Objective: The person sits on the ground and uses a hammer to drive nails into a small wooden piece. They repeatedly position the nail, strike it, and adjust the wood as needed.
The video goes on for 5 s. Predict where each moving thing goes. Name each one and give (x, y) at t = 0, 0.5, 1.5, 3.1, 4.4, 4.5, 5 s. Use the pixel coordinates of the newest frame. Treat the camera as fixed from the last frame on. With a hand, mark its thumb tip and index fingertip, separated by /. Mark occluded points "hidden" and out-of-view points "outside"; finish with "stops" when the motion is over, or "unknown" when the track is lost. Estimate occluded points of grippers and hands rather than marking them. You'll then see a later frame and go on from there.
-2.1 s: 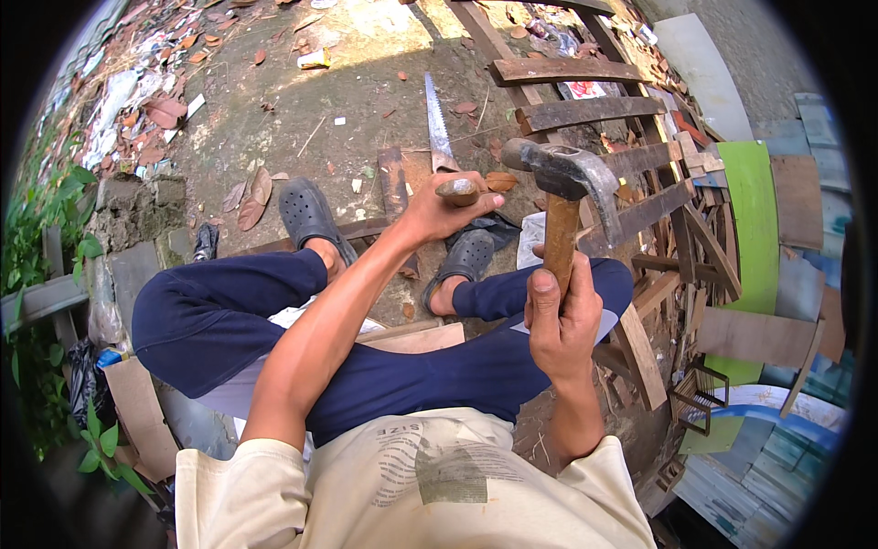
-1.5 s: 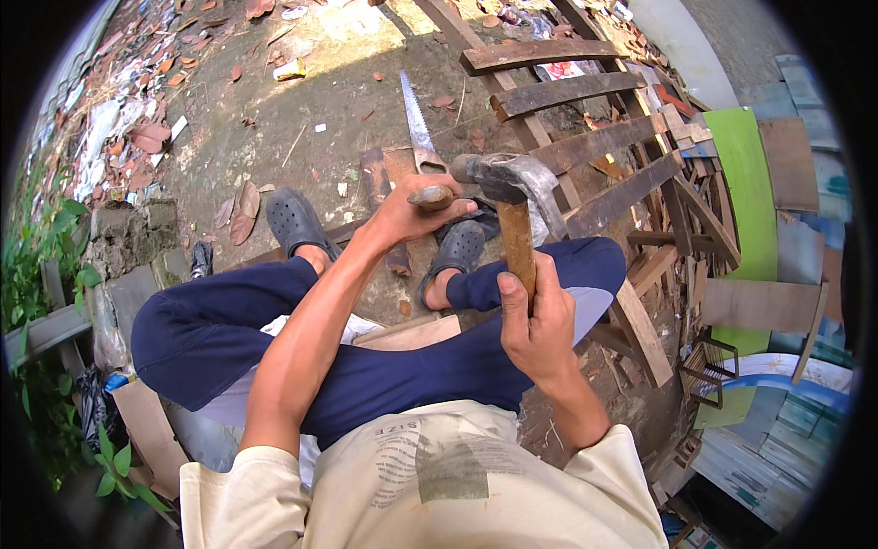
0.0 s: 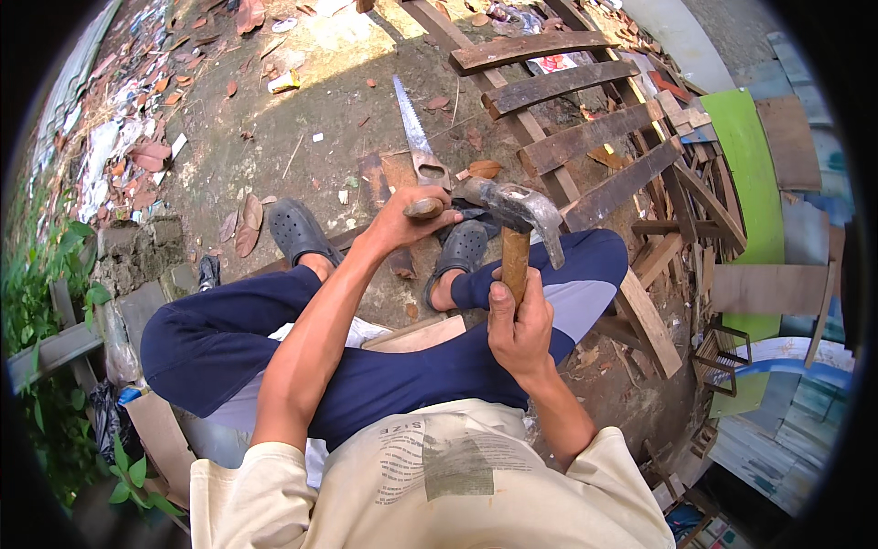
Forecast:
claw hammer with wooden handle: (514, 257) (510, 245) (481, 233) (508, 217) stops
machete with wooden handle: (423, 210) (377, 185) (349, 139) (362, 160) (452, 213) (451, 212) (445, 212)
dark notched wooden beam: (346, 240) (346, 240) (346, 240) (346, 240) (346, 240) (349, 205) (350, 215)
left hand: (459, 219)/(446, 210) (395, 152)/(385, 171) (322, 80)/(324, 101) (346, 146)/(365, 146) (399, 199)/(392, 196) (389, 187)/(378, 188) (383, 236)/(358, 209)
right hand: (498, 279)/(499, 275) (500, 257)/(496, 266) (468, 226)/(467, 242) (445, 189)/(441, 213) (447, 231)/(453, 226) (445, 230)/(452, 227) (448, 237)/(458, 221)

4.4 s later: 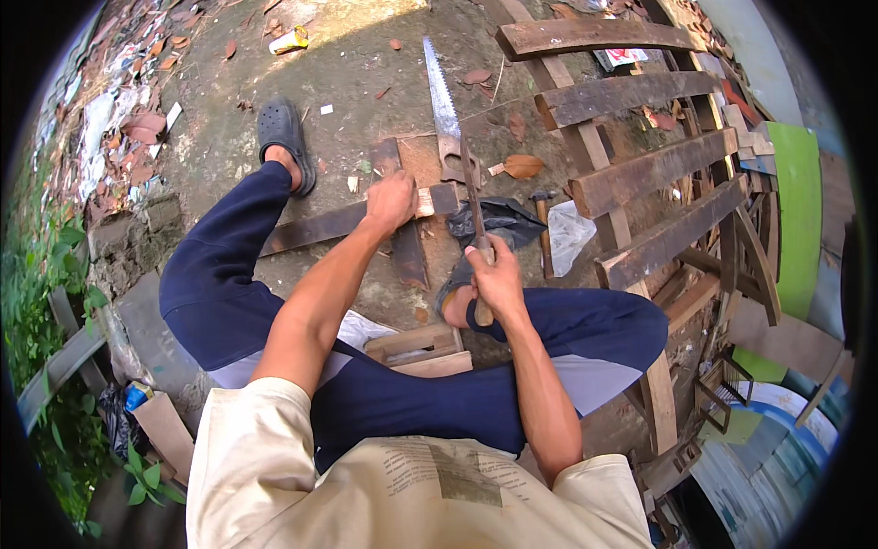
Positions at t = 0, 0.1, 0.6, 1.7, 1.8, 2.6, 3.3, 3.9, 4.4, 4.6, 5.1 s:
machete with wooden handle: (477, 224) (476, 223) (469, 226) (474, 243) (471, 234) (465, 219) (466, 205) (441, 225) (445, 223) (462, 201) (464, 199)
dark notched wooden beam: (348, 220) (351, 219) (358, 219) (360, 203) (359, 203) (359, 226) (363, 223) stops
left hand: (418, 189)/(411, 183) (407, 174)/(394, 171) (396, 228)/(371, 192) (395, 218)/(367, 181) (392, 218)/(367, 182) (402, 216)/(367, 194) (402, 219)/(365, 203) stops
right hand: (469, 248)/(477, 238) (466, 248)/(475, 238) (468, 259)/(484, 236) (478, 283)/(486, 263) (471, 274)/(485, 257) (462, 250)/(473, 247) (466, 229)/(464, 232) (452, 240)/(451, 252) (450, 235)/(444, 248) (464, 224)/(459, 233) (462, 227)/(457, 238)

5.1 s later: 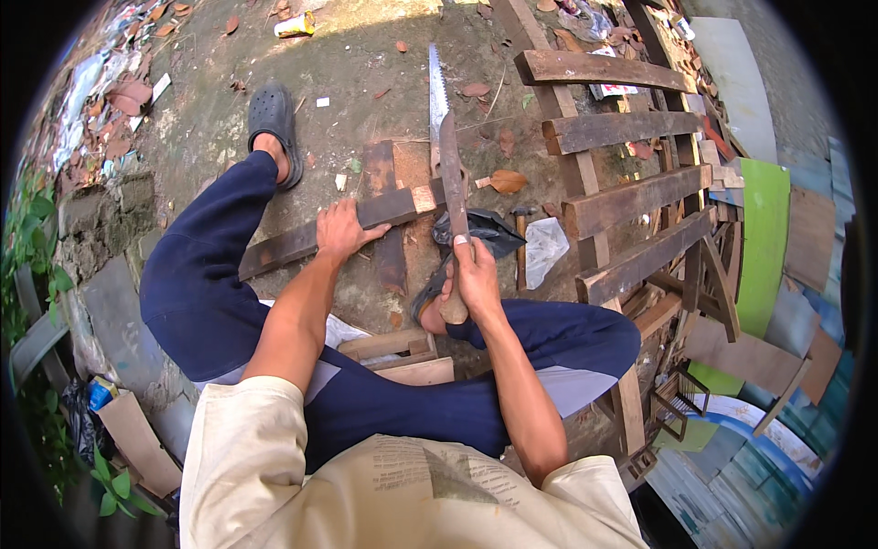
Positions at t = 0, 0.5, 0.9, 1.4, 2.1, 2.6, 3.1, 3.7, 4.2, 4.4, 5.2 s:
machete with wooden handle: (457, 214) (467, 215) (463, 218) (439, 240) (442, 231) (447, 225) (455, 221) (470, 209) (463, 213) (429, 235) (505, 242)
right hand: (454, 241)/(445, 251) (456, 243)/(453, 252) (453, 246)/(452, 252) (442, 256)/(449, 261) (449, 246)/(444, 263) (454, 238)/(444, 255) (452, 241)/(445, 257) (459, 230)/(450, 247) (444, 238)/(439, 251) (431, 244)/(419, 261) (496, 263)/(494, 281)

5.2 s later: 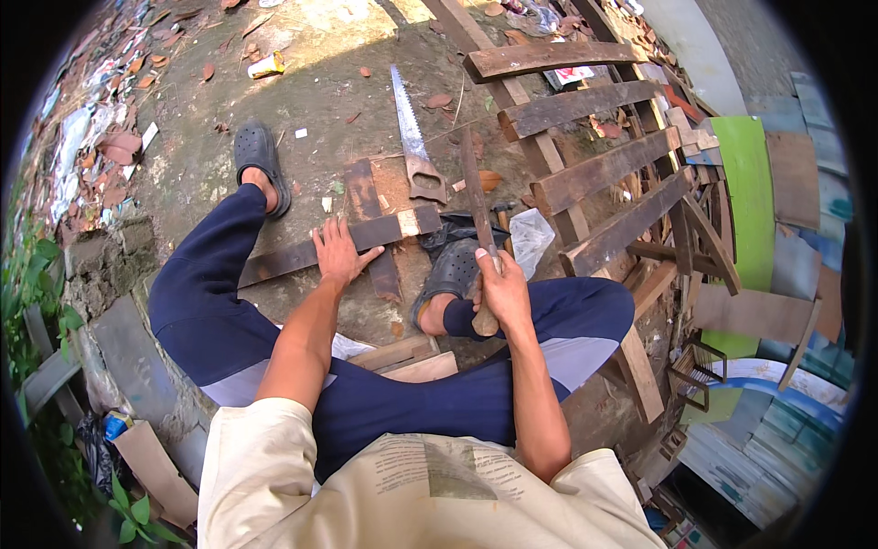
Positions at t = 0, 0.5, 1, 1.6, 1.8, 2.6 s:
machete with wooden handle: (483, 231) (469, 249) (450, 256) (455, 245) (457, 240) (457, 235)
dark notched wooden beam: (340, 246) (344, 240) (332, 230) (339, 258) (341, 260) (337, 239)
left hand: (382, 249)/(343, 218) (400, 247)/(399, 207) (367, 240)/(328, 208) (372, 268)/(341, 239) (383, 266)/(359, 230) (368, 253)/(333, 219)
right hand: (477, 252)/(479, 270) (465, 263)/(468, 280) (446, 273)/(456, 278) (451, 265)/(461, 269) (454, 263)/(464, 269) (455, 262)/(466, 263)

